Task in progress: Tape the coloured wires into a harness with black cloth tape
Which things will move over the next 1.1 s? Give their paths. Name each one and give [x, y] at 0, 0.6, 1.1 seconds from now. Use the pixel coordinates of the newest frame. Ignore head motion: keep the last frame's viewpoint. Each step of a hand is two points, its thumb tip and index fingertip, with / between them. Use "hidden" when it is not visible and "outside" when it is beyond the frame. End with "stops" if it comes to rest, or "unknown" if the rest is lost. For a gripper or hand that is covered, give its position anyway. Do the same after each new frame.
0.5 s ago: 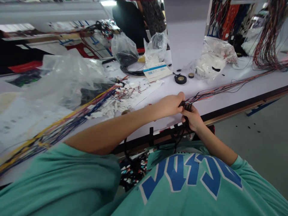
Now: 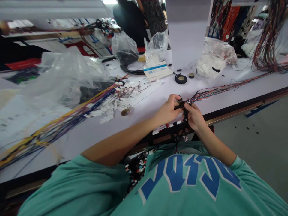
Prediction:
thin roll of black cloth tape: [180, 104] [178, 104] [185, 116]
left hand: [181, 110]/[180, 99] [187, 108]/[179, 106] [185, 109]/[182, 109]

